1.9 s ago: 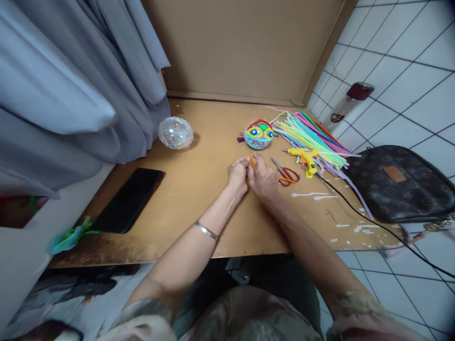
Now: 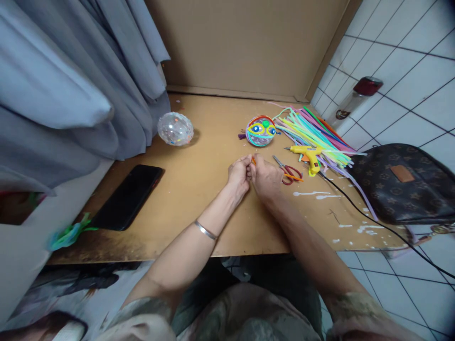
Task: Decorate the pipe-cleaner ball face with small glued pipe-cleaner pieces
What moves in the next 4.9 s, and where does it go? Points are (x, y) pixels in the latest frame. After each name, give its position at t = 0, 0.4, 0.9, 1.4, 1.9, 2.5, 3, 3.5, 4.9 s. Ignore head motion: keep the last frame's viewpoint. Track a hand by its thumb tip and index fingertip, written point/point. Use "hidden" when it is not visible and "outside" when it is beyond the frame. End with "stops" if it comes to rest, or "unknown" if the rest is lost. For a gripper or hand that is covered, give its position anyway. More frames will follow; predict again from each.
orange pipe cleaner: (254, 161) (259, 163) (265, 159) (257, 157) (253, 160) (260, 160) (264, 159) (255, 154) (251, 158)
left hand: (253, 156)/(247, 161) (253, 159)/(252, 161) (263, 156)/(252, 161) (257, 157)/(254, 159) (252, 156)/(247, 160) (256, 154)/(249, 160) (264, 153)/(252, 161) (257, 147)/(242, 160) (249, 145)/(248, 158)
right hand: (251, 163)/(251, 163) (254, 163)/(254, 163) (254, 160)/(254, 159) (260, 158)/(258, 162) (251, 162)/(250, 165) (255, 161)/(254, 160) (254, 160)/(251, 157) (259, 157)/(257, 163) (250, 159)/(247, 158)

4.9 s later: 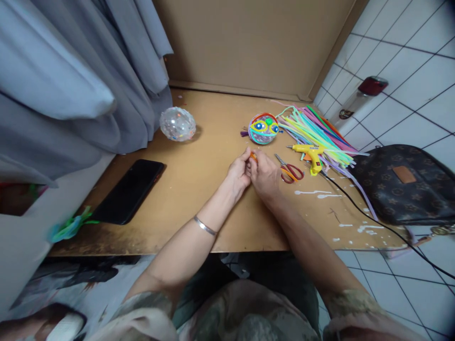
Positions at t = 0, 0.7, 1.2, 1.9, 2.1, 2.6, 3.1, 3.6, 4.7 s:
orange pipe cleaner: (253, 155) (257, 157) (263, 156) (256, 151) (254, 152) (255, 157) (260, 158) (267, 153) (253, 154)
left hand: (252, 142)/(250, 155) (257, 148)/(253, 157) (263, 150)/(254, 158) (260, 147)/(250, 152) (260, 145)/(250, 152) (253, 141)/(247, 156) (256, 152)/(253, 157) (266, 147)/(255, 155) (256, 145)/(247, 154)
right hand: (252, 156)/(249, 155) (255, 157)/(255, 161) (254, 158)/(255, 157) (258, 157)/(257, 162) (255, 159)/(253, 163) (251, 159)/(252, 155) (255, 159)/(255, 161) (258, 155)/(256, 153) (251, 158)/(251, 159)

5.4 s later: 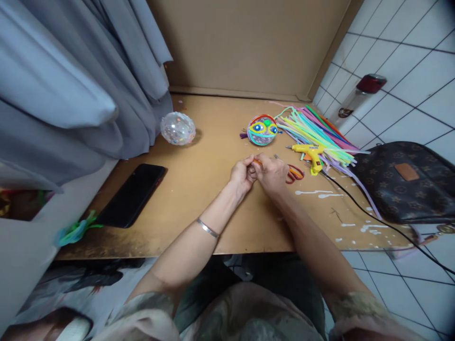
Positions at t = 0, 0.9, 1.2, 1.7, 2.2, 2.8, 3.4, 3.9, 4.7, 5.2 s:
orange pipe cleaner: (257, 162) (259, 155) (255, 154) (255, 159) (255, 156) (262, 158) (265, 156) (256, 152) (253, 154) (253, 157)
right hand: (254, 162)/(254, 164) (263, 155)/(260, 160) (258, 156)/(257, 162) (252, 159)/(254, 158) (256, 159)/(251, 158) (256, 160)/(254, 157) (257, 158)/(254, 153) (258, 155)/(258, 161) (254, 158)/(250, 158) (252, 158)/(249, 159)

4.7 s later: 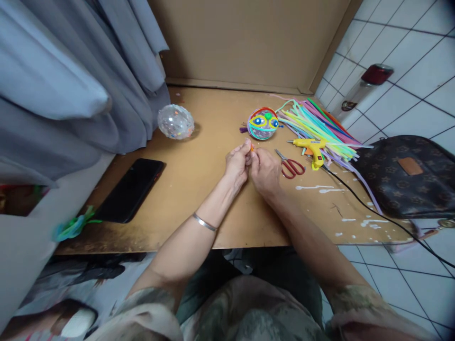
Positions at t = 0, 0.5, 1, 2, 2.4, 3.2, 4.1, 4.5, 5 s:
orange pipe cleaner: (253, 149) (252, 152) (261, 149) (256, 147) (255, 151) (267, 149) (253, 149) (255, 150) (259, 156)
left hand: (254, 133)/(248, 149) (250, 134)/(246, 153) (258, 133)/(251, 151) (256, 145)/(252, 150) (257, 143)/(247, 152) (266, 144)/(256, 151) (256, 142)/(249, 150) (256, 137)/(248, 151) (257, 146)/(251, 154)

